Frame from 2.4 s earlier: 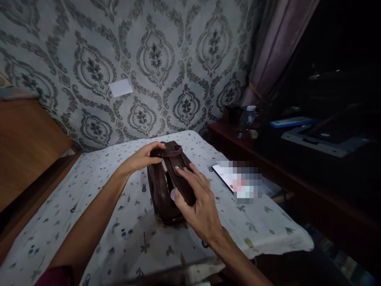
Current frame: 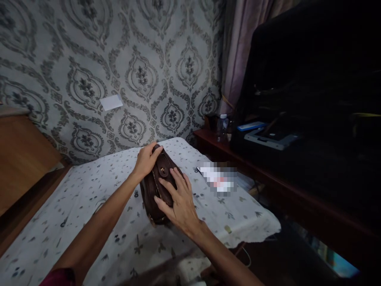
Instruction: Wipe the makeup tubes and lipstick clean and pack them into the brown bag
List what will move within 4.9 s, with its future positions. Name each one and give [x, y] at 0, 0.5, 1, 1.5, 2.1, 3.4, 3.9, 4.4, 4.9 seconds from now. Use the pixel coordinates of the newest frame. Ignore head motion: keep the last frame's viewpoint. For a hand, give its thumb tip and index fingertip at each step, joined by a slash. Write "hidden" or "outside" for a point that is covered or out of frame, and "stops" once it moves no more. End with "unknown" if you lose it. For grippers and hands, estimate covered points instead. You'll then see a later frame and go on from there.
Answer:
left hand: [162, 146]/[159, 154] [147, 154]/[144, 159] [149, 164]/[144, 170] [167, 150]/[166, 152] [167, 158]/[165, 157] [164, 192]/[153, 201] [175, 175]/[174, 165] [171, 191]/[175, 187] [169, 190]/[173, 185]
right hand: [157, 195]/[158, 180] [162, 195]/[160, 182] [161, 195]/[159, 182] [166, 201]/[168, 184] [167, 202]/[170, 183] [164, 203]/[172, 180] [180, 209]/[178, 193] [182, 201]/[187, 186] [169, 186]/[182, 171]

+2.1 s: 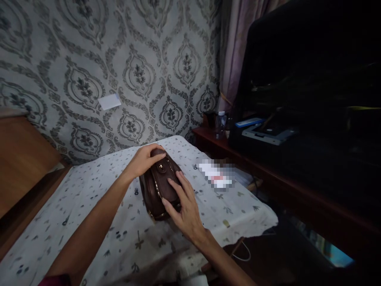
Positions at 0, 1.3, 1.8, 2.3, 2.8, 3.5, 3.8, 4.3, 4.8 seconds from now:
left hand: [165, 155]/[163, 154] [162, 188]/[152, 197] [174, 172]/[172, 162] [170, 187]/[174, 183] [167, 186]/[171, 181] [168, 194]/[173, 190] [166, 170]/[165, 165] [180, 207]/[184, 194] [180, 203]/[182, 189]
right hand: [166, 197]/[168, 180] [163, 199]/[170, 176] [178, 204]/[176, 189] [181, 196]/[186, 182] [168, 183]/[180, 168] [176, 193]/[185, 174] [174, 192]/[184, 174] [178, 195]/[184, 175] [177, 196]/[183, 177]

